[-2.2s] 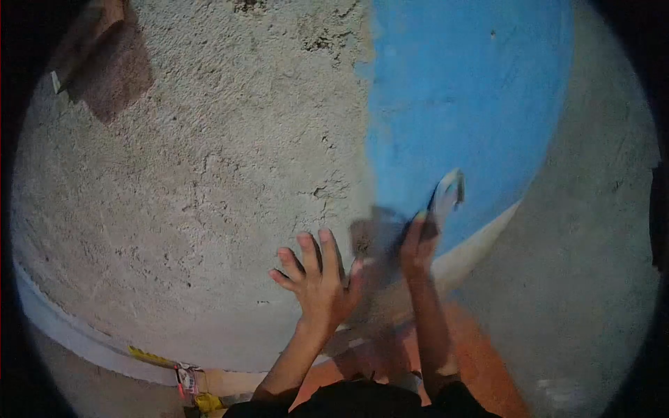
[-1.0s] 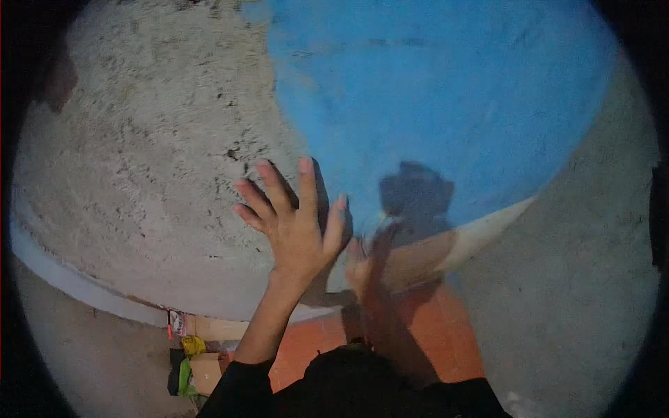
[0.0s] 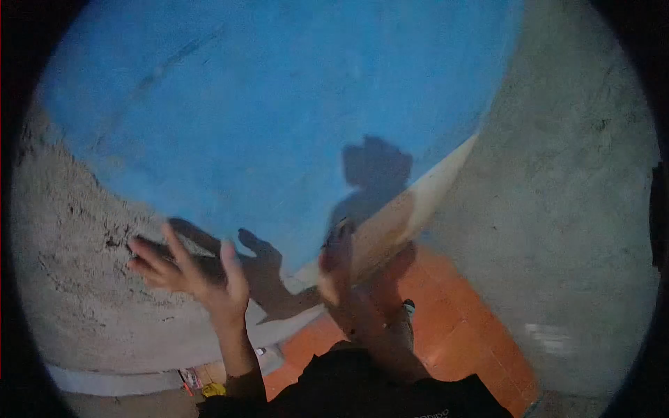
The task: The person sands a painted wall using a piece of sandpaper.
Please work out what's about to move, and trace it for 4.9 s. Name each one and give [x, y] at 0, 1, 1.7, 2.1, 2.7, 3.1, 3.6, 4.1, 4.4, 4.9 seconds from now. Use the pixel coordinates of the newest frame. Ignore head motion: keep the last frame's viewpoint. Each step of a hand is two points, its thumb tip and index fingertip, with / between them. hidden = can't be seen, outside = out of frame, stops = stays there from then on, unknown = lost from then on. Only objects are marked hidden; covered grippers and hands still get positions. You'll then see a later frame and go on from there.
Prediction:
folded piece of sandpaper: [340, 236] [441, 139] [465, 121] [481, 108] [494, 97] [481, 114] [482, 108] [491, 69] [499, 42] [499, 30]
left hand: [224, 243]/[166, 223] [386, 142]/[356, 105] [417, 126]/[397, 92] [420, 126]/[404, 93] [456, 102]/[444, 74] [457, 97]/[446, 74] [459, 98]/[450, 74] [452, 92]/[444, 70] [456, 87]/[446, 62] [440, 102]/[432, 79]
right hand: [325, 244]/[339, 220] [421, 150]/[421, 143] [439, 133]/[447, 124] [472, 107]/[472, 107] [475, 102]/[477, 97] [465, 123]/[465, 117] [471, 114]/[466, 109] [476, 78]/[484, 61] [488, 57]/[492, 39] [489, 43]/[488, 25]

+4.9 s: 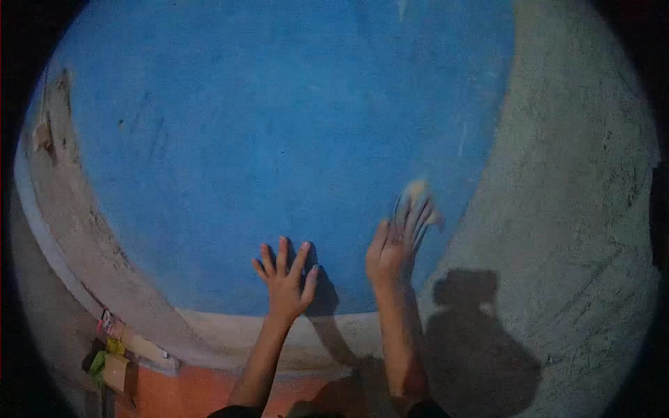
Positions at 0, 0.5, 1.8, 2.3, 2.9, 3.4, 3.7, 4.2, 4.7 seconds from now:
folded piece of sandpaper: [417, 207] [381, 198] [247, 268] [234, 279] [192, 248] [177, 242] [178, 277] [193, 271] [222, 278]
left hand: [311, 269]/[304, 245] [260, 274]/[252, 248] [204, 268]/[185, 241] [200, 298]/[186, 274] [150, 281]/[142, 259] stops
right hand: [382, 224]/[406, 199] [346, 222]/[368, 197] [227, 278]/[239, 258] [217, 292]/[219, 270] [178, 263]/[187, 241] [163, 259]/[170, 243] [169, 280]/[173, 264] [180, 275]/[191, 264] [206, 284]/[211, 271]

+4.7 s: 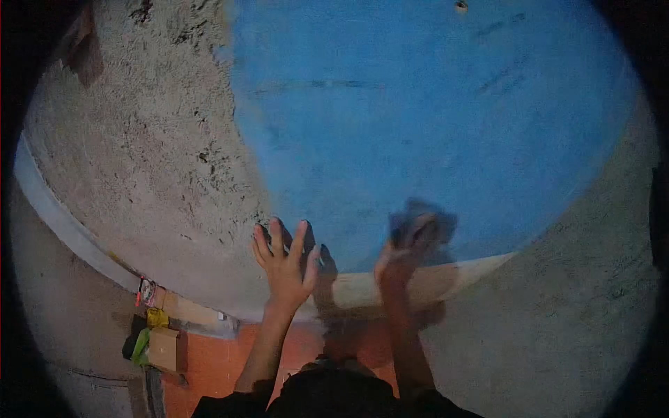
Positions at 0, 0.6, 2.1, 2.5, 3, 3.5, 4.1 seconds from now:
folded piece of sandpaper: [420, 232] [440, 219] [420, 201] [443, 243] [476, 245] [488, 253] [443, 269]
left hand: [313, 251]/[302, 223] [310, 251]/[302, 224] [264, 248]/[252, 213] unknown
right hand: [386, 241]/[406, 225] [409, 223]/[438, 206] [351, 211]/[368, 205] [411, 238]/[435, 234] [448, 242]/[452, 236] [472, 249]/[478, 246] [424, 258]/[441, 256]

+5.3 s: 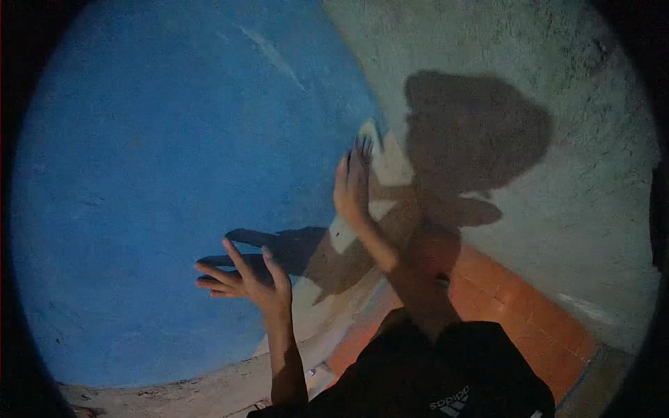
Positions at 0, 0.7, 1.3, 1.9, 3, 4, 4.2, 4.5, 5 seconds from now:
folded piece of sandpaper: [366, 144] [331, 127] [316, 164] [310, 144] [224, 62] [276, 166] [262, 41] [317, 130] [329, 119]
left hand: [266, 254]/[225, 243] [263, 247]/[231, 235] [255, 239]/[220, 233] [253, 242]/[220, 234] [222, 256]/[182, 258] [226, 256]/[186, 257] [224, 254]/[183, 256] [223, 254]/[183, 257] [216, 234]/[169, 246]
right hand: [340, 165]/[352, 146] [305, 170]/[313, 139] [294, 199]/[288, 165] [296, 179]/[287, 143] [205, 131]/[205, 89] [262, 198]/[254, 160] [248, 90]/[247, 49] [299, 155]/[297, 114] [311, 154]/[313, 113]

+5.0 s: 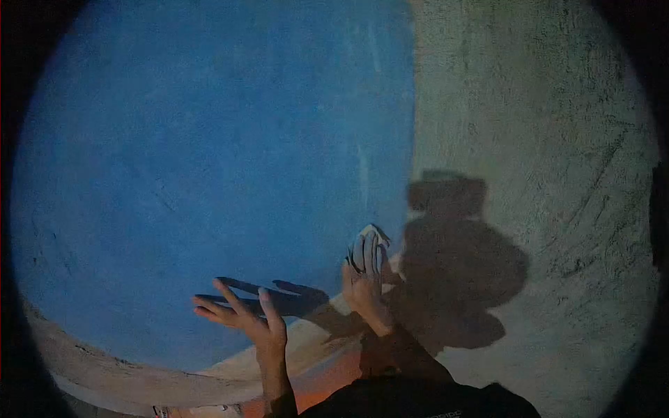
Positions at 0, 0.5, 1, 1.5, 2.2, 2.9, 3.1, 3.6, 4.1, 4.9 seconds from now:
folded piece of sandpaper: [368, 248] [355, 242] [353, 215] [340, 114] [338, 230] [157, 151] [161, 158] [76, 76] [48, 124] hidden
right hand: [344, 264]/[360, 238] [328, 261]/[344, 233] [326, 244]/[339, 211] [303, 156]/[319, 106] [308, 255]/[322, 213] [172, 176]/[137, 128] [177, 168]/[146, 129] [95, 150]/[54, 117] [72, 162]/[36, 146] unknown

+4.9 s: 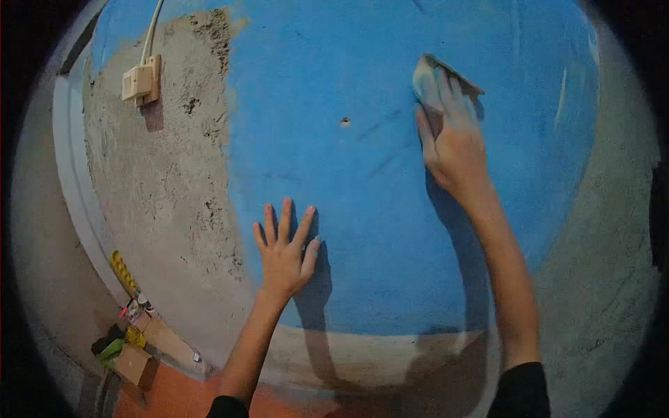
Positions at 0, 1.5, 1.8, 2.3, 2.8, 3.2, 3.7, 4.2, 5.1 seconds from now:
folded piece of sandpaper: [443, 88] [339, 210] [327, 230] [295, 232] [352, 287] [342, 309] [335, 320] [351, 325] [432, 321]
left hand: [314, 241]/[308, 210] [277, 278]/[271, 248] [266, 277]/[262, 250] [241, 266]/[240, 243] [245, 267]/[244, 242] [247, 268]/[241, 240] [269, 295]/[274, 266] [290, 291]/[292, 262] [371, 298]/[378, 270]
right hand: [421, 118]/[433, 79] [306, 226]/[329, 200] [294, 249]/[316, 223] [270, 251]/[284, 224] [304, 286]/[318, 283] [312, 302]/[335, 300] [319, 308]/[328, 307] [329, 317]/[343, 317] [406, 314]/[416, 311]

